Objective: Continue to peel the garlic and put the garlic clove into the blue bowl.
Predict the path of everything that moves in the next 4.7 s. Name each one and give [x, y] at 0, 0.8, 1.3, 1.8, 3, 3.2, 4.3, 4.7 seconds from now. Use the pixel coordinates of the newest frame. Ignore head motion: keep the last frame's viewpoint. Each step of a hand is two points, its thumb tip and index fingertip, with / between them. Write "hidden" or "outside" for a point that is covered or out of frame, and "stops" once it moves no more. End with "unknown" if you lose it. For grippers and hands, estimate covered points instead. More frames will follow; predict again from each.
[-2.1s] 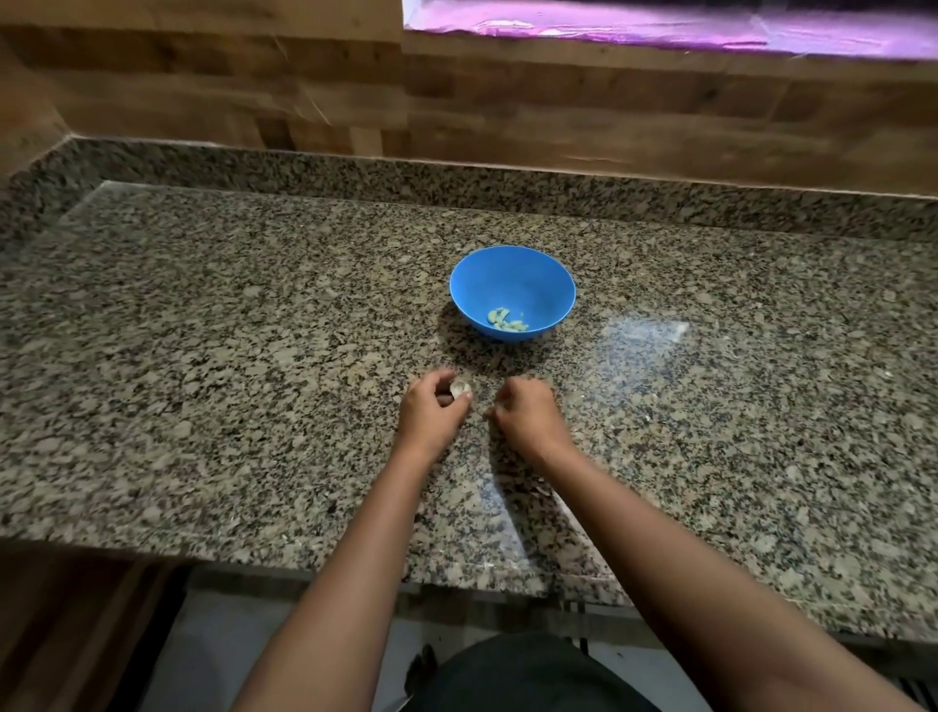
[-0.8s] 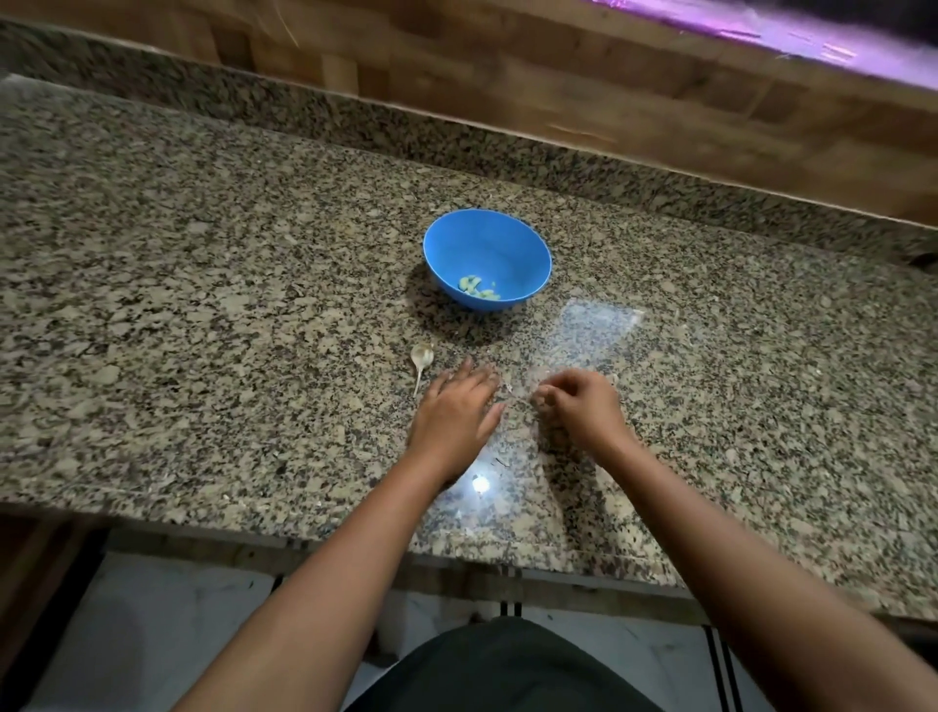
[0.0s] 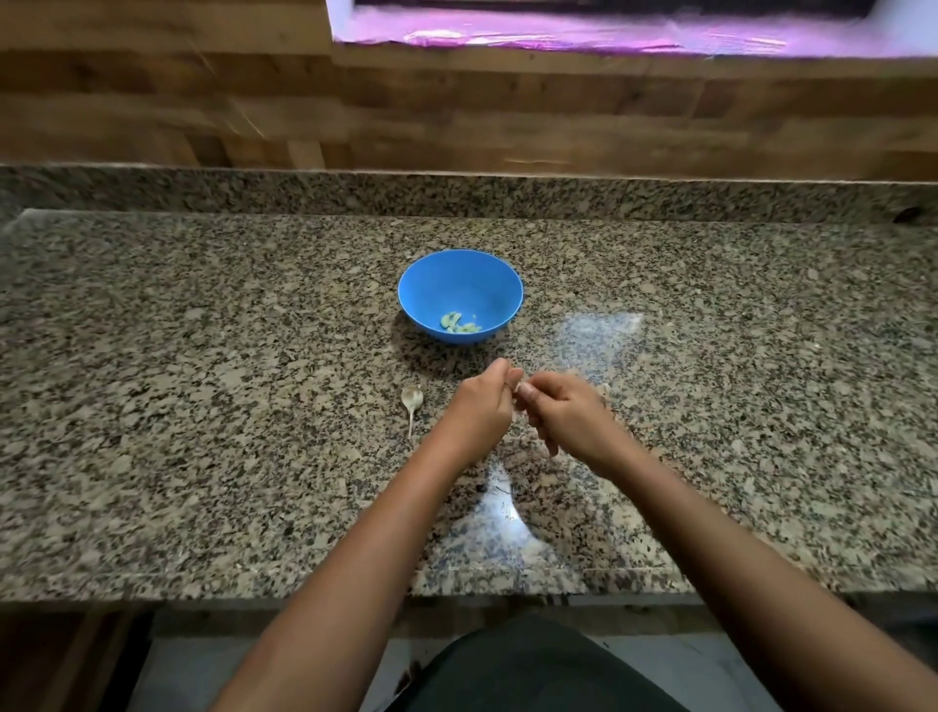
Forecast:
garlic clove: [519, 388] [517, 397] [509, 399] [511, 408] [510, 409] [513, 407] stops
left hand: [515, 370]/[514, 393] [515, 380]/[515, 403] [503, 383]/[504, 405] [510, 387]/[504, 400] [500, 406]/[501, 411] [504, 410]/[504, 413] [514, 410]/[512, 404] [513, 406]/[512, 409]
right hand: [520, 382]/[518, 409] [517, 395]/[511, 417] [514, 403]/[512, 423] [515, 408]/[508, 409] [522, 409]/[517, 411] [521, 407]/[516, 410] [521, 409]/[518, 413] [522, 415]/[519, 409]

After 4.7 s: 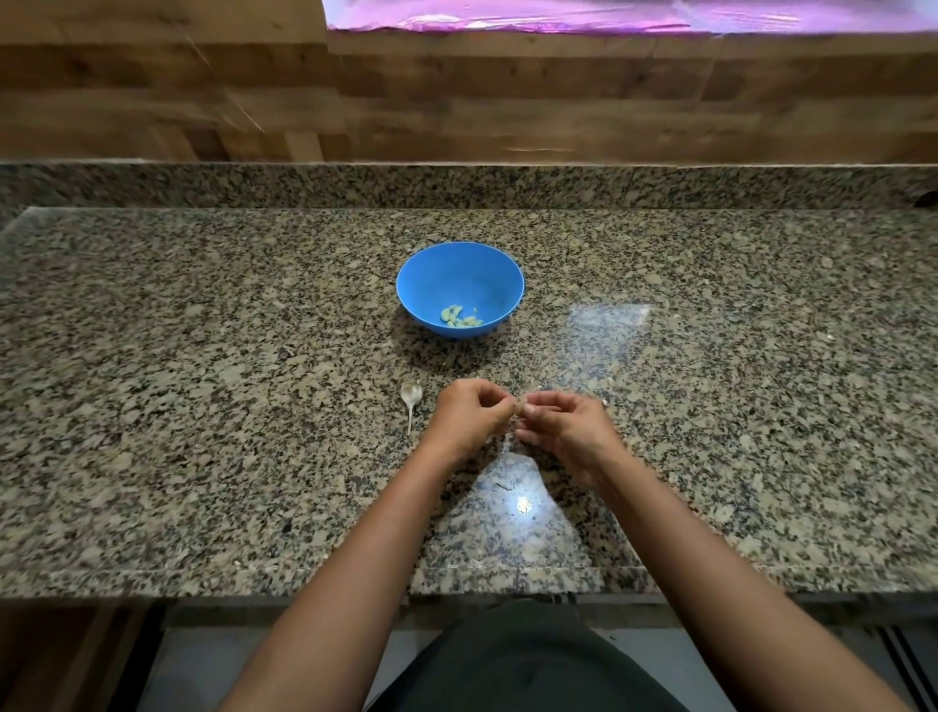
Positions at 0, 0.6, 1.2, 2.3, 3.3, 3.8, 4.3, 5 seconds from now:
garlic clove: [519, 407] [505, 399] [514, 395] [518, 399] [526, 398] [524, 406] [522, 405] [542, 392]
right hand: [522, 410]/[519, 405] [528, 405]/[521, 400] [518, 403]/[512, 399] [524, 400]/[520, 396] [535, 402]/[530, 399] [525, 409]/[519, 407] [528, 407]/[521, 401] [544, 401]/[541, 381]

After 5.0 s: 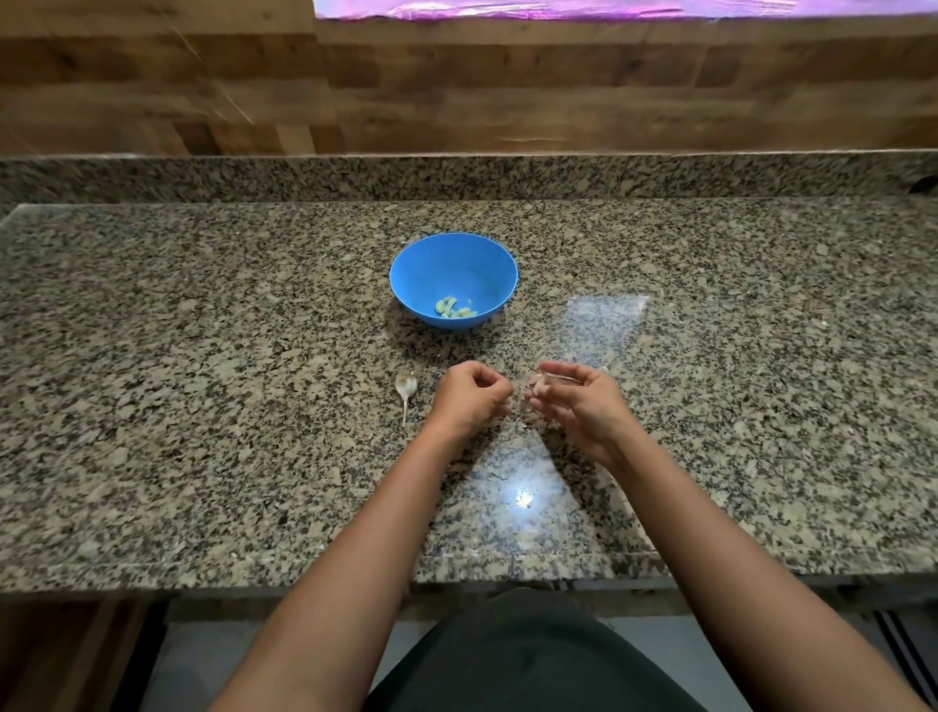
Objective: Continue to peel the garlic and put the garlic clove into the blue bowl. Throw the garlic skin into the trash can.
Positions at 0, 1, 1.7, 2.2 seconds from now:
garlic clove: [536, 382] [552, 353] stops
garlic skin scraps: hidden [485, 404] [502, 428] [455, 454]
left hand: [509, 382]/[506, 383] [469, 398]/[472, 396] [477, 448]/[467, 417] [445, 456]/[450, 445]
right hand: [538, 391]/[535, 371] [495, 407]/[501, 370] [516, 427]/[504, 421] [484, 442]/[471, 434]

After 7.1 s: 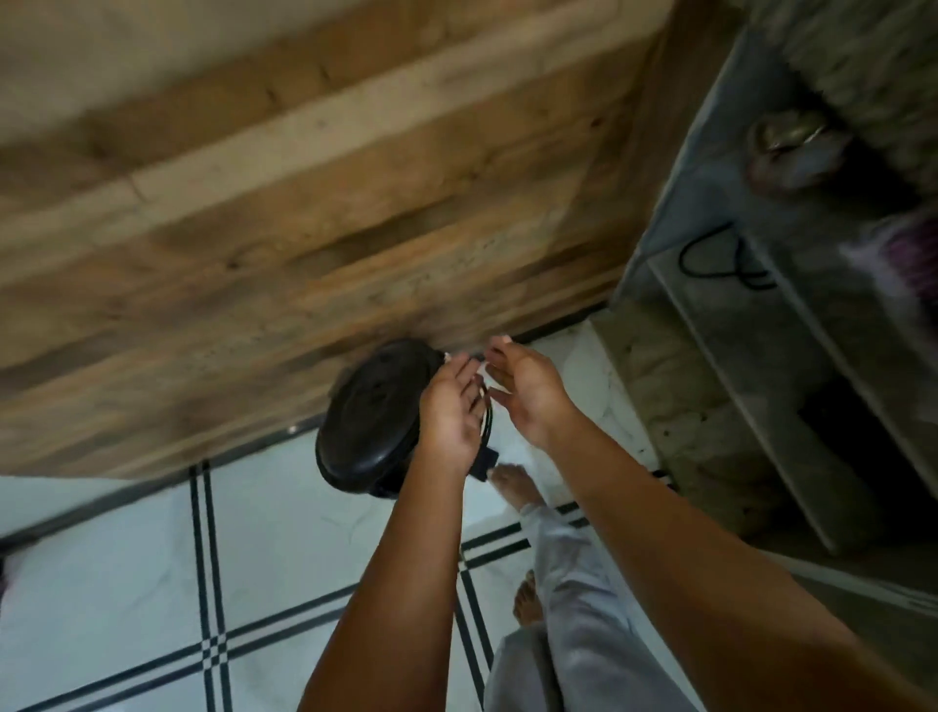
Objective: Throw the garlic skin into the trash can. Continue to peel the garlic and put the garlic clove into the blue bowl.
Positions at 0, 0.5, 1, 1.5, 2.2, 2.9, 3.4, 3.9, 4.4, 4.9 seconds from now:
left hand: [458, 361]/[467, 362] outside unknown

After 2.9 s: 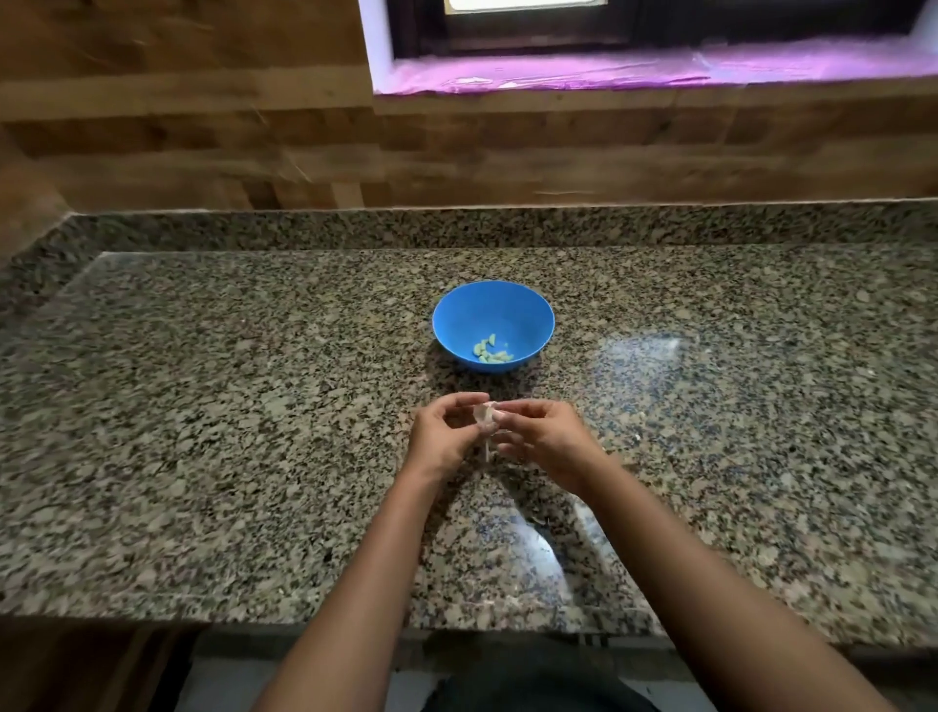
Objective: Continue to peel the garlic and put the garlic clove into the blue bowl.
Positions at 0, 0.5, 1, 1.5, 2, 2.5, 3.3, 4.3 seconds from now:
garlic bulb with stem: [485, 418] [508, 398] [493, 420] [489, 424] stops
garlic clove: hidden hidden [476, 392] [508, 414] [551, 457] [551, 452] [550, 443] [543, 438]
left hand: [493, 426]/[488, 401] [510, 392]/[511, 388] [475, 396]/[474, 389] [511, 422]/[507, 413] [539, 473]/[525, 438] [534, 473]/[523, 433] [546, 443]/[544, 439] [523, 447]/[535, 448]
right hand: [492, 415]/[488, 414] [507, 399]/[507, 394] [491, 416]/[494, 411] [506, 419]/[503, 418] [553, 458]/[550, 458] [553, 468]/[554, 473] [556, 453]/[546, 445] [547, 449]/[535, 442]

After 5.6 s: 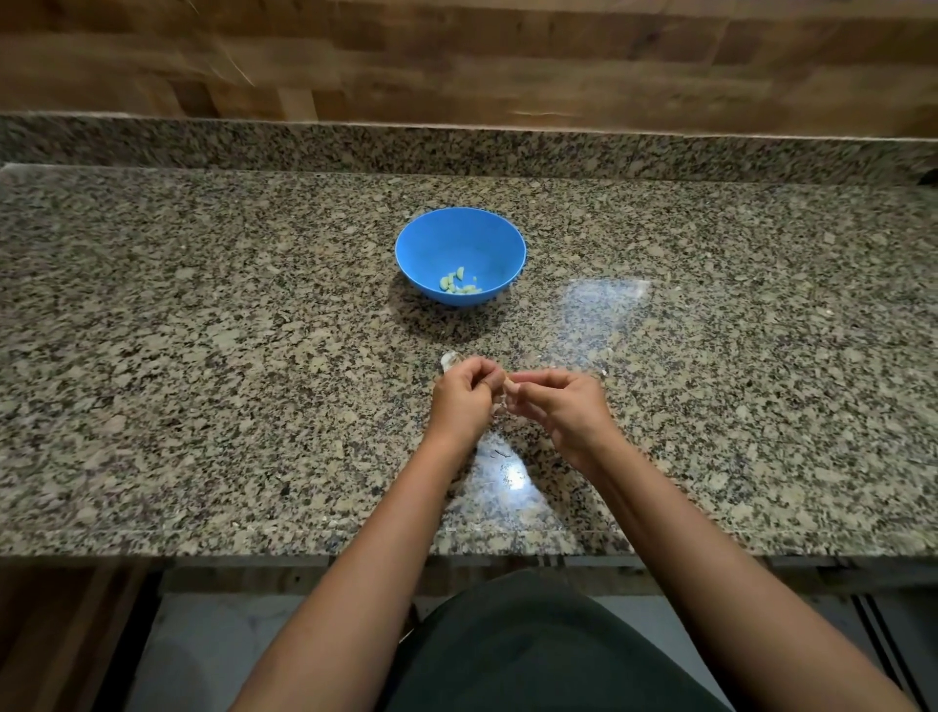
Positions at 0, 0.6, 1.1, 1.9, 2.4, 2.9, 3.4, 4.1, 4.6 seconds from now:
garlic clove: [507, 380] [509, 382] [513, 382] [519, 375] [523, 378] [521, 379] [518, 369] [526, 372] [521, 365]
left hand: [499, 373]/[508, 380] [499, 365]/[502, 375] [506, 375]/[511, 378] [483, 367]/[492, 368] [523, 376]/[519, 367] [521, 377]/[520, 377] [516, 365]/[511, 367] [510, 366]/[507, 358] [519, 362]/[518, 364]
right hand: [512, 389]/[508, 384] [510, 390]/[503, 375] [518, 386]/[517, 383] [524, 378]/[520, 367] [527, 383]/[524, 373] [524, 383]/[522, 374] [518, 374]/[518, 365] stops

